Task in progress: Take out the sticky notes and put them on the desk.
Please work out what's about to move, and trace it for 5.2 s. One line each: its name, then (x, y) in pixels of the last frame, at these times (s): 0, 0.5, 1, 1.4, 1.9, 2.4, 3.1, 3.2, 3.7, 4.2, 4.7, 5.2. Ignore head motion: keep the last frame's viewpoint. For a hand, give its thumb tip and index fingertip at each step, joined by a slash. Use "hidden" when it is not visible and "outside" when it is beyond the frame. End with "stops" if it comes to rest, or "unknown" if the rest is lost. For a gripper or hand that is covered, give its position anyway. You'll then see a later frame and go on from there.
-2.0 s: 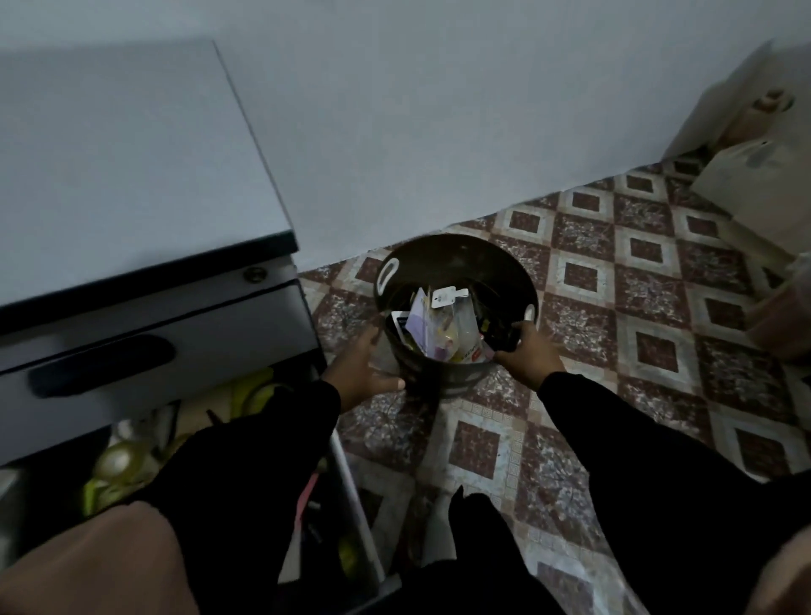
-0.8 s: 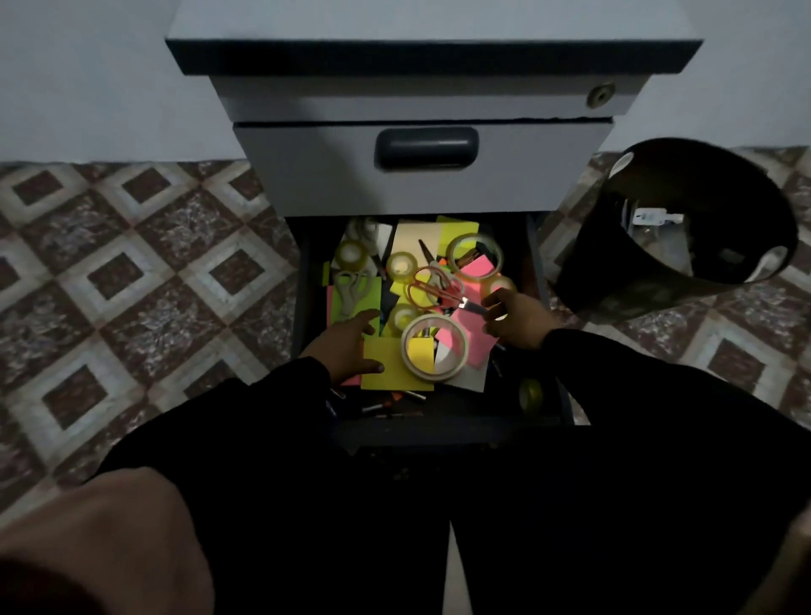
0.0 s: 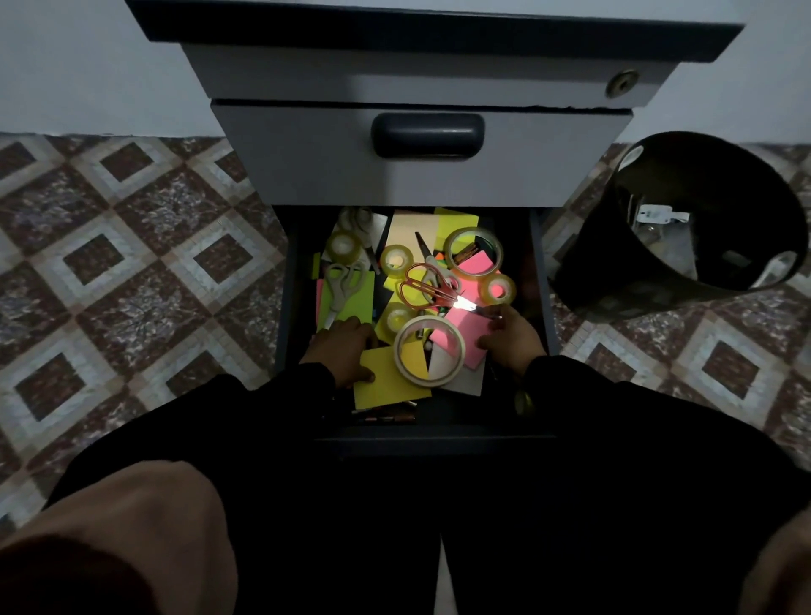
golden yellow sticky note pad: (390, 377) (392, 384) (353, 346) (358, 305) (352, 326) (345, 288) outside outside outside outside outside outside
pink sticky note pad: (465, 337) (465, 333) (460, 330) (465, 325) (471, 317) (483, 279) outside outside outside outside outside outside
left hand: (372, 375)/(371, 343) (375, 381)/(377, 346) (340, 330)/(347, 314) (337, 310)/(348, 287) (336, 330)/(343, 299) (322, 309)/(332, 253) outside outside outside outside outside outside
right hand: (479, 342)/(482, 314) (478, 345)/(482, 319) (476, 342)/(482, 322) (474, 338)/(477, 321) (484, 333)/(481, 298) (520, 292)/(499, 247) outside outside outside outside outside outside

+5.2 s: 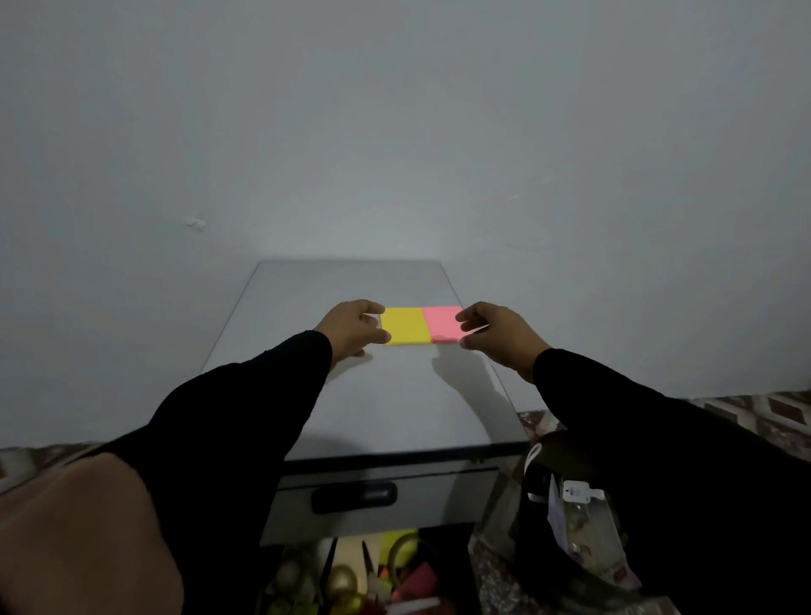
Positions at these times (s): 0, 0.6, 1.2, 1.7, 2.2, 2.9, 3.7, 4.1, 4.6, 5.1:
lime green sticky note pad: outside outside outside outside outside outside (400, 607) (398, 604) (404, 603) (402, 599)
peach sticky note pad: (351, 555) (351, 555) (351, 555) (351, 555) (351, 555) (351, 555) (351, 555) (351, 555) (357, 555) (337, 571)
left hand: (388, 337)/(384, 311) outside/(317, 580) outside outside/(228, 603) outside/(232, 594) outside/(233, 596) (338, 577)/(334, 545) (336, 580)/(335, 584) (337, 572)/(342, 553) (323, 583)/(329, 570)
right hand: (464, 342)/(457, 322) outside/(420, 576) outside outside outside outside outside/(412, 593) outside/(409, 589) stops

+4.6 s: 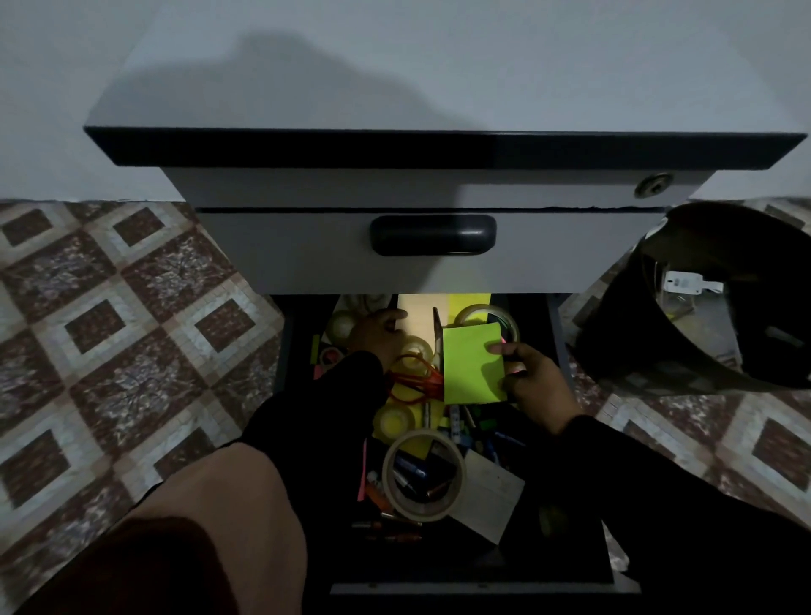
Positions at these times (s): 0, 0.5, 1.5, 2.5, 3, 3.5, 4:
lime green sticky note pad: (474, 364) (473, 360) (486, 397) outside outside outside outside
peach sticky note pad: (421, 317) (400, 329) (374, 390) outside outside outside outside
left hand: (397, 331)/(402, 315) (383, 339)/(389, 328) (350, 395)/(359, 346) outside outside outside outside
right hand: (514, 380)/(488, 354) (513, 380)/(486, 349) (536, 418)/(511, 366) outside outside outside outside

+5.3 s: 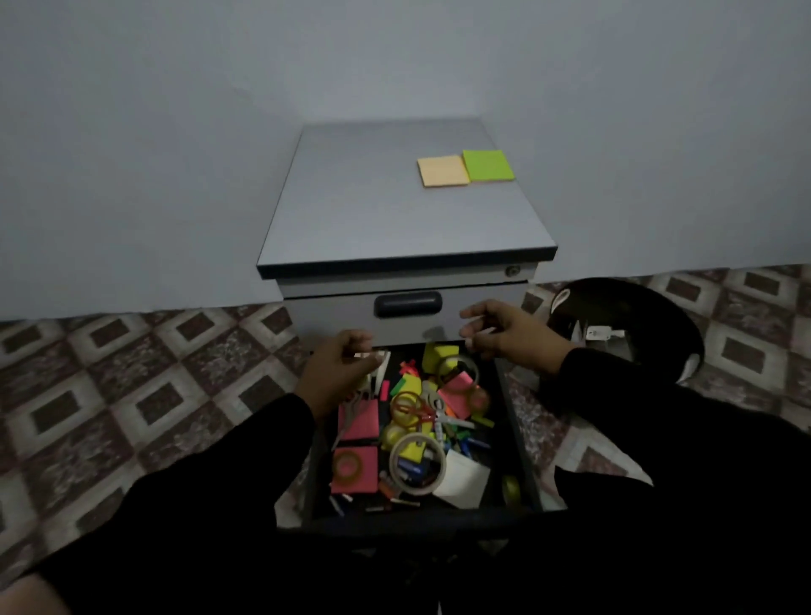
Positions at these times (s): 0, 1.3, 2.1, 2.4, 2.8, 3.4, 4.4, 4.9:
white lined notepad: (375, 368) (375, 368) (375, 368) (375, 368) (361, 373) (368, 374) (433, 467) (411, 418)
left hand: (376, 359)/(371, 340) (343, 407)/(320, 373) (344, 401)/(320, 372) (344, 400)/(320, 372) (346, 400)/(321, 369) (346, 402)/(320, 372) (401, 455)/(405, 444) (389, 435)/(387, 429)
right hand: (469, 341)/(461, 320) (390, 384)/(387, 382) (386, 388)/(374, 374) (384, 386)/(374, 376) (385, 383)/(379, 373) (370, 386)/(373, 378) (434, 432)/(436, 420) (426, 429)/(433, 401)

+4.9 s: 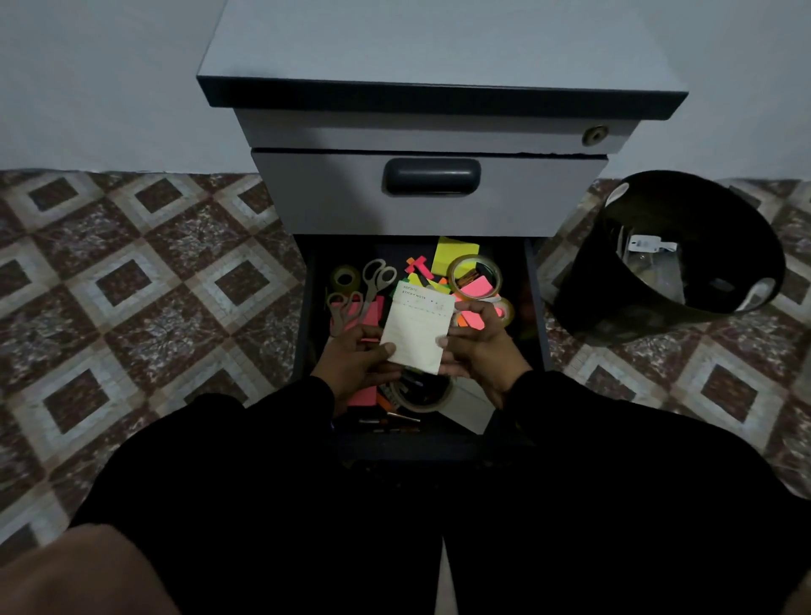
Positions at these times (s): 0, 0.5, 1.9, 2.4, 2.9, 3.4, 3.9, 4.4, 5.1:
white lined notepad: (418, 327) (432, 333) (539, 321) (523, 306) (502, 308) (491, 308) (489, 312) (488, 312) (517, 274)
small neon yellow sticky note pad: (410, 352) (410, 352) (410, 352) (410, 352) (410, 352) (410, 352) (421, 356) (418, 340) (395, 263)
red-handled scissors: hidden hidden (442, 311) (422, 303) (370, 279) (361, 278) stops
left hand: (392, 347)/(389, 339) (384, 343)/(375, 333) (419, 330)/(429, 313) (418, 310)/(423, 293) (395, 311)/(387, 310) (409, 317)/(403, 299) (420, 325)/(405, 319) (400, 326)/(406, 312) (376, 277)/(382, 239)
right hand: (439, 344)/(450, 311) (455, 347)/(451, 314) (557, 336)/(536, 302) (536, 321)/(517, 288) (518, 321)/(500, 289) (507, 322)/(490, 291) (504, 324)/(488, 291) (504, 322)/(487, 291) (539, 276)/(521, 226)

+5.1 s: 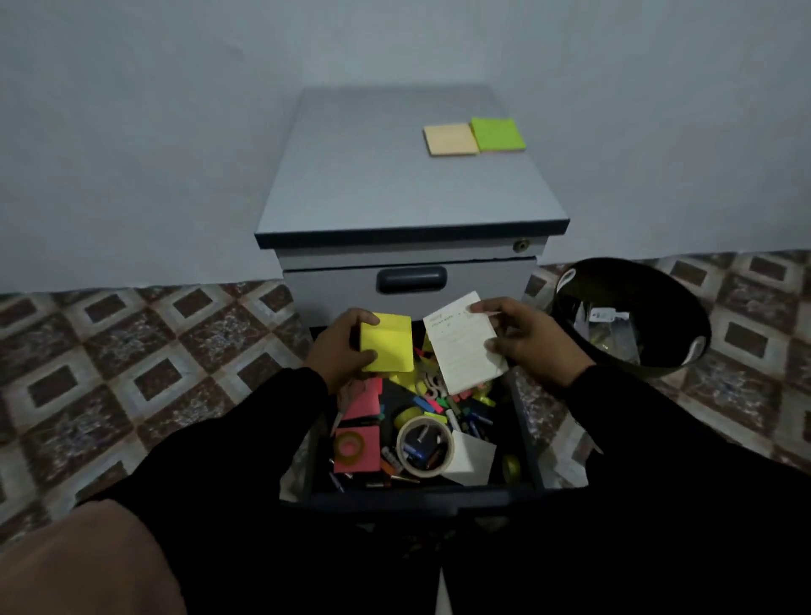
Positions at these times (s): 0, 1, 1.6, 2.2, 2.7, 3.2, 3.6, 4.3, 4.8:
white lined notepad: (465, 342) (504, 148) (494, 123) (496, 136) (497, 135) (494, 129) stops
small neon yellow sticky note pad: (387, 342) (410, 128) (415, 107) (437, 126) (450, 138) (445, 147) (445, 147) (445, 147) (440, 155)
left hand: (373, 353)/(376, 326) (399, 140)/(397, 114) (404, 117)/(403, 90) (428, 127)/(424, 101) (440, 146)/(434, 122) (447, 145)/(414, 109) (436, 182)/(413, 158) (438, 173)/(414, 139) (423, 175)/(410, 135)
right hand: (488, 344)/(470, 311) (528, 153)/(518, 125) (514, 121)/(502, 102) (515, 135)/(505, 125) (517, 133)/(508, 118) (519, 153)/(512, 123) (518, 199)/(509, 170) (485, 143)/(473, 127) (458, 158)/(465, 139)

